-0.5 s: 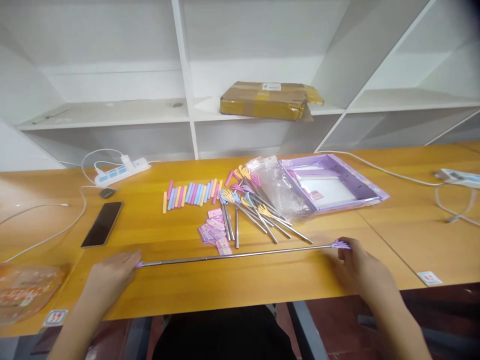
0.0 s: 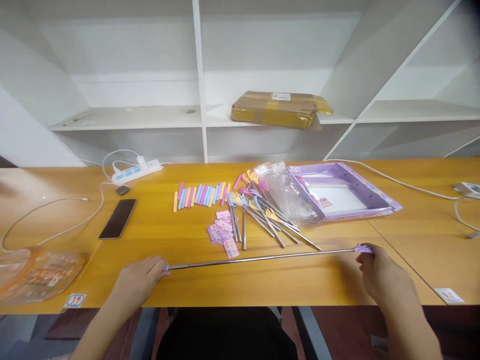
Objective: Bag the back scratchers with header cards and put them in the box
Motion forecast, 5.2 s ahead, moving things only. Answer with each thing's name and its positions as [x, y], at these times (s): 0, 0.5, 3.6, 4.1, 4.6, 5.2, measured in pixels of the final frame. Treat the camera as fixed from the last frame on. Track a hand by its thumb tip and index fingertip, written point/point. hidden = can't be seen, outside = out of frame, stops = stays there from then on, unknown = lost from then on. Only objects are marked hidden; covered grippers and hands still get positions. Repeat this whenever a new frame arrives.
purple telescopic back scratcher: [263, 258] [263, 259] [265, 260] [234, 257] [227, 253] [223, 211]
left hand: [170, 269]/[164, 273] [192, 271]/[189, 270] [159, 265]/[165, 262] [217, 265]/[220, 262] [209, 258]/[209, 257] [210, 222]/[210, 222]

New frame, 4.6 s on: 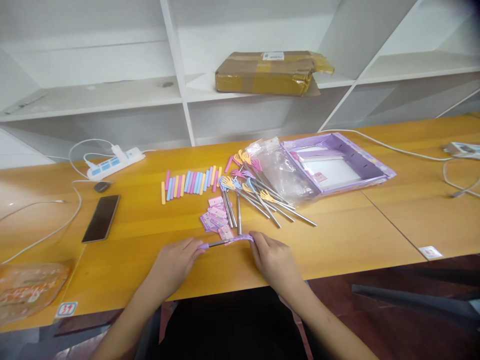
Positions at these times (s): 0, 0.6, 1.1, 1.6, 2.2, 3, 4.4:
purple telescopic back scratcher: [221, 242] [213, 199] [197, 195] [203, 201] [212, 209] [211, 213] [196, 210]
clear plastic bag: hidden hidden [273, 167] [274, 146] [196, 207] [135, 183] [152, 184]
left hand: [203, 250]/[203, 248] [200, 214]/[200, 212] [194, 208]/[191, 201] unknown
right hand: [254, 239]/[251, 239] [284, 178]/[292, 177] [277, 184]/[282, 177] [280, 172]/[278, 170] [217, 217]/[216, 222] [219, 218]/[229, 232] [214, 224]/[221, 235]

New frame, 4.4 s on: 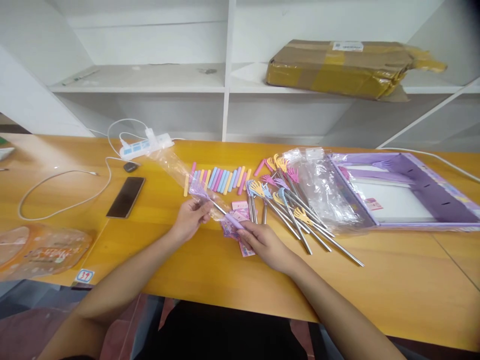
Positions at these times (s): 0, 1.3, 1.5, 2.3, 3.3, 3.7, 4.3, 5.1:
purple telescopic back scratcher: [220, 210] [214, 203] [214, 203] [214, 205] [220, 210] [224, 215] [231, 288] [222, 294]
clear plastic bag: [180, 172] [212, 201] [213, 201] [210, 199] [216, 206] [221, 210] [230, 288] [222, 294]
left hand: [213, 203]/[211, 206] [231, 230]/[230, 230] [232, 231]/[233, 230] [239, 240]/[237, 238] [239, 249]/[237, 237] [236, 253]/[236, 243] [225, 215]/[227, 217] [228, 217]/[225, 221]
right hand: [238, 230]/[243, 243] [234, 268]/[234, 226] [236, 248]/[232, 245] [235, 235]/[241, 232] [235, 238]/[242, 252] [241, 239]/[242, 255] [228, 268]/[229, 269] [240, 224]/[244, 217]

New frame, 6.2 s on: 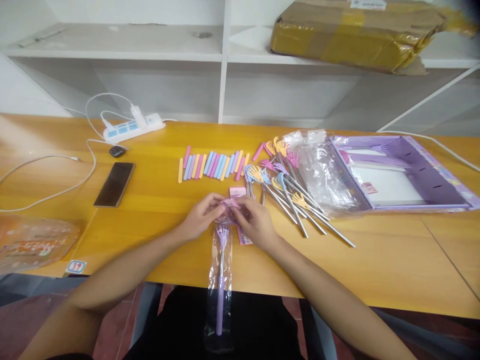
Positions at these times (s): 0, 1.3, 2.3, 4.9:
purple telescopic back scratcher: [221, 279] [223, 277] [223, 277] [353, 173]
clear plastic bag: [221, 279] [222, 277] [222, 277] [352, 166]
pink header card: [230, 204] [230, 207] [228, 213] [341, 132]
right hand: [234, 208]/[231, 207] [238, 210]/[230, 201] [240, 209]/[235, 201] [354, 170]/[351, 166]

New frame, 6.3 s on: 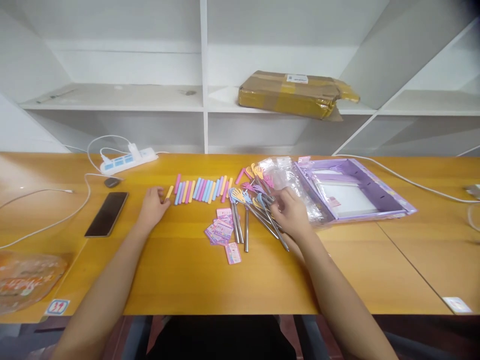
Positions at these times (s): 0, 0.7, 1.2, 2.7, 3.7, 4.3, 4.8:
yellow handle grip: [169, 193] [208, 217] [210, 221] [211, 222] [219, 229] stops
yellow telescopic back scratcher: [256, 213] [260, 205] [253, 212] [256, 215] [253, 221] [246, 219] [246, 228]
left hand: [168, 199]/[164, 191] [204, 220]/[207, 218] [206, 223]/[210, 220] [204, 224]/[213, 221] [214, 232]/[224, 228] [217, 228]/[224, 224] [211, 230]/[218, 227]
right hand: [275, 202]/[270, 198] [259, 205]/[263, 210] [262, 202]/[254, 210] [262, 209]/[247, 217] [246, 217]/[235, 231] [244, 215]/[233, 223] [255, 206]/[253, 218]

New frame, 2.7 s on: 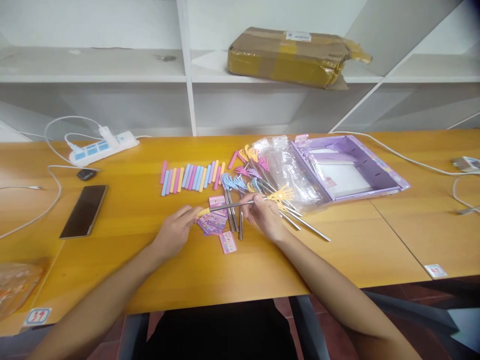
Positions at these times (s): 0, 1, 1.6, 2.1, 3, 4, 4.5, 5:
yellow handle grip: [201, 213] [210, 221] [210, 217] [208, 219] [207, 235] [195, 223] [93, 240] [123, 256]
yellow telescopic back scratcher: [250, 203] [246, 210] [239, 207] [239, 217] [232, 232] [222, 219] [253, 234] [273, 244]
left hand: [193, 216]/[204, 212] [205, 224]/[215, 218] [208, 219]/[215, 214] [202, 222]/[209, 217] [211, 236]/[213, 233] [194, 227]/[195, 226] [98, 247]/[109, 245] [114, 263]/[118, 256]
right hand: [256, 196]/[240, 205] [239, 207]/[227, 221] [236, 205]/[225, 213] [248, 194]/[246, 206] [236, 208]/[241, 225] [247, 218]/[231, 216] [394, 238]/[364, 225] [369, 242]/[364, 228]

